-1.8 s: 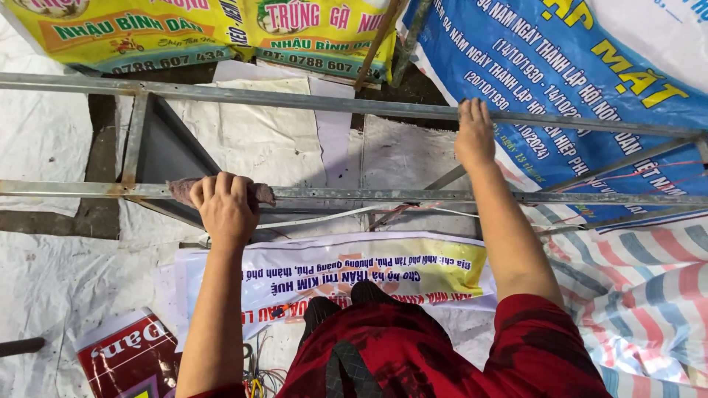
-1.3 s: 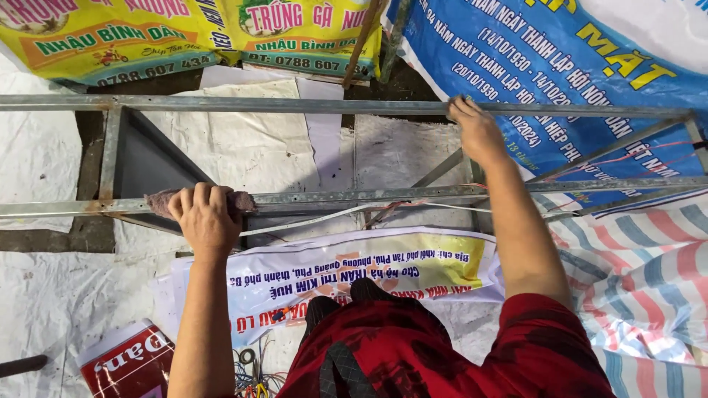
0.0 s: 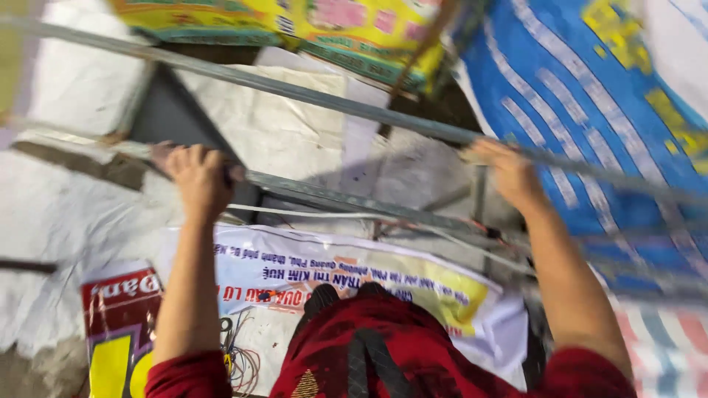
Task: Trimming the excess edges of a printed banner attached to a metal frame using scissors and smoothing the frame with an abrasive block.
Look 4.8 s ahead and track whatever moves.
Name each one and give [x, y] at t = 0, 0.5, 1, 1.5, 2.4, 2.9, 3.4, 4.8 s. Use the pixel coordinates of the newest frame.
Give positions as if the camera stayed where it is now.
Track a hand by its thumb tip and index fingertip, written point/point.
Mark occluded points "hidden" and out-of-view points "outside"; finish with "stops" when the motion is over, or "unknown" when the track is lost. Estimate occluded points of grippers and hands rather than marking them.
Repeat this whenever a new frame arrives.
pinkish-brown rag: [197, 164] [203, 163] [200, 174] [29, 104] [77, 127] [91, 127] [80, 73] [137, 51]
brown sandpaper piece: [478, 154] [440, 118] [259, 80] [165, 40] [43, 18] [190, 60] hidden [323, 158]
left hand: [237, 166]/[225, 163] [231, 167]/[226, 161] [223, 175]/[225, 166] [24, 139]/[19, 116] [75, 131]/[86, 126] [96, 129]/[88, 127] [49, 59]/[85, 79] [173, 73]/[173, 62]
right hand: [501, 162]/[474, 150] [437, 149]/[437, 115] [272, 105]/[254, 79] [185, 63]/[162, 33] [60, 38]/[34, 20] [211, 77]/[190, 65] [354, 176]/[344, 144] [338, 176]/[332, 152]

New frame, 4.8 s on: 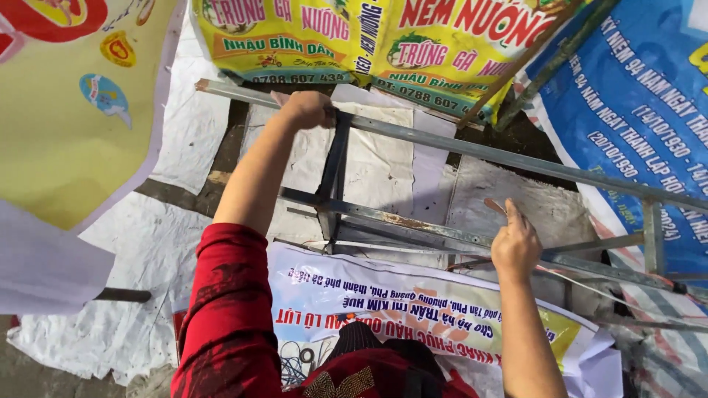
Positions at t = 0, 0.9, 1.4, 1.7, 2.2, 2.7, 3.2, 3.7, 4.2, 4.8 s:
pinkish-brown rag: [304, 106] [353, 123] [382, 131] [430, 142] [422, 140] [575, 175] [483, 155] [377, 130] [473, 163] [585, 193]
brown sandpaper piece: [497, 208] [493, 211] [490, 209] [499, 209] outside outside outside [703, 262] [694, 264] [705, 266]
left hand: [333, 125]/[331, 114] [369, 147]/[375, 128] [396, 152]/[388, 134] [452, 164]/[442, 148] [447, 158]/[438, 143] [607, 186]/[606, 184] [500, 165]/[494, 155] [402, 147]/[392, 139] [481, 180]/[471, 173] [594, 202]/[593, 205]
right hand: [514, 225]/[508, 203] [500, 227]/[500, 205] [496, 224]/[498, 205] [502, 224]/[499, 204] outside outside outside outside outside outside

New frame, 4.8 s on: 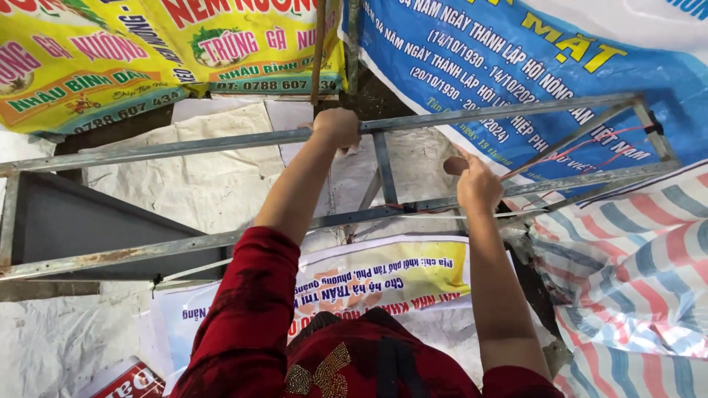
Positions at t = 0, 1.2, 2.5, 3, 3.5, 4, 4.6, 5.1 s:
pinkish-brown rag: [341, 138] [70, 157] [71, 162] [76, 160] [69, 155] [98, 167] [82, 164] [131, 158]
left hand: [355, 143]/[350, 147] [104, 164]/[105, 146] [93, 178]/[82, 167] [90, 161]/[82, 164] [104, 177]/[70, 144] [66, 161]/[77, 158] [76, 179]/[71, 178] [136, 147]/[114, 154]
right hand: [472, 172]/[465, 157] [483, 162]/[473, 152] [477, 169]/[470, 161] [480, 174]/[469, 161] [485, 173]/[475, 156] [488, 166]/[480, 156] [486, 172]/[478, 155] [479, 172]/[472, 155]

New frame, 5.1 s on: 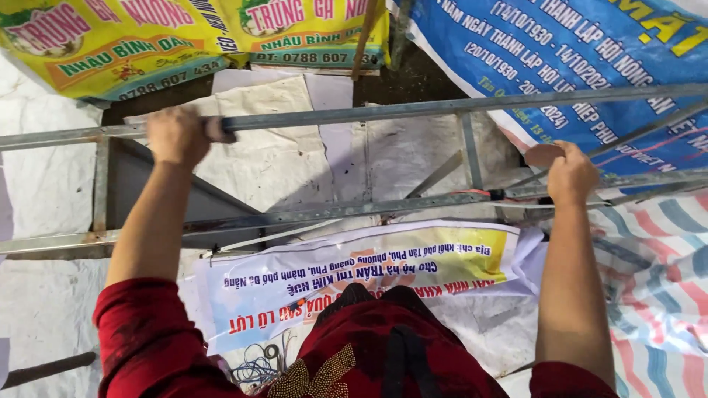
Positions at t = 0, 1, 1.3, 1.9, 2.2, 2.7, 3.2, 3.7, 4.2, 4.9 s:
pinkish-brown rag: [208, 129] [451, 110] [421, 146] [377, 213] stops
brown sandpaper piece: [543, 156] [537, 152] [536, 150] [472, 149] [471, 157] [474, 144] [463, 120] [469, 137] [460, 126] [467, 146]
left hand: [214, 118]/[192, 125] [440, 115]/[449, 96] [423, 147]/[427, 141] [369, 211]/[380, 191] [374, 210]/[377, 191] [374, 213]/[376, 192] stops
right hand: [566, 160]/[557, 142] [559, 157]/[551, 141] [557, 155]/[549, 140] [488, 160]/[476, 157] [495, 166]/[484, 169] [495, 161]/[473, 161] [472, 144]/[454, 130] [453, 149]/[468, 139] [459, 132]/[471, 137] [462, 147]/[481, 160]

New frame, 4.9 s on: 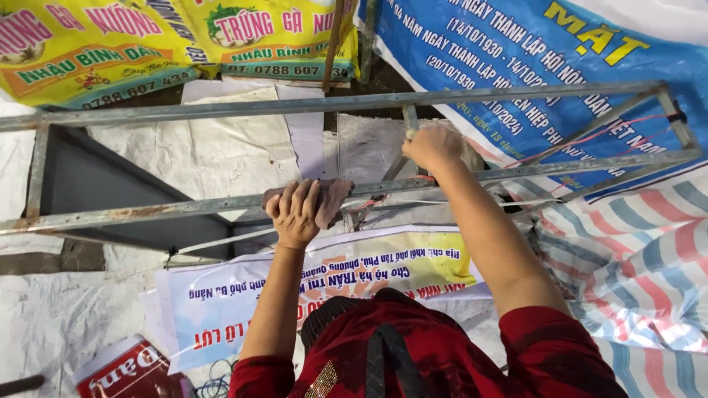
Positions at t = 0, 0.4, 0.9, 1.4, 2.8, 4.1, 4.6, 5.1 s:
brown sandpaper piece: [412, 137] [414, 151] [405, 106] [407, 109] [416, 154] [409, 125] [414, 146] [416, 150]
left hand: [314, 202]/[319, 183] [320, 200]/[318, 180] [324, 198]/[317, 180] [322, 202]/[319, 183] [324, 201]/[319, 181] [320, 198]/[318, 182] [321, 200]/[318, 181] [329, 207]/[319, 184]
right hand: [405, 138]/[426, 151] [410, 156]/[429, 170] [404, 106]/[415, 118] [404, 111]/[417, 122] [410, 158]/[426, 167] [406, 127]/[422, 135] [409, 148]/[426, 166] [409, 152]/[429, 164]

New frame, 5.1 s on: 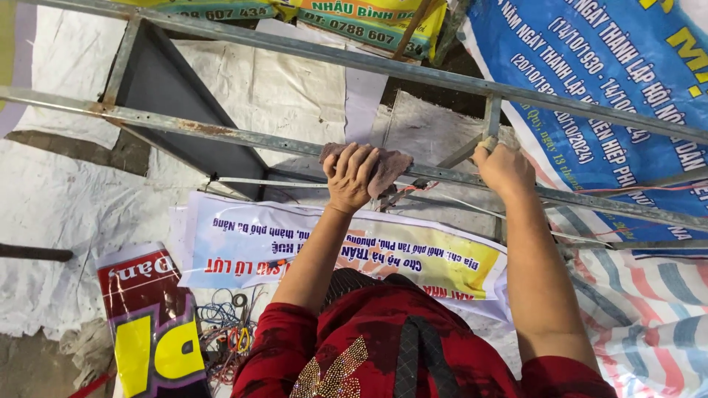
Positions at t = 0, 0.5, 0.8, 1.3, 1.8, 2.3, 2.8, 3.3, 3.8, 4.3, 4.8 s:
brown sandpaper piece: [487, 145] [487, 148] [488, 148] [487, 140] [491, 98] [488, 125] [487, 147] [487, 127] [491, 98] [491, 108] [488, 141]
right hand: [480, 144]/[494, 163] [474, 152]/[491, 164] [478, 147]/[493, 163] [477, 144]/[493, 155] [490, 93]/[500, 109] [484, 125]/[499, 137] [478, 152]/[494, 164] [485, 126]/[499, 140] [487, 96]/[501, 112] [483, 110]/[499, 123] [477, 147]/[497, 157]

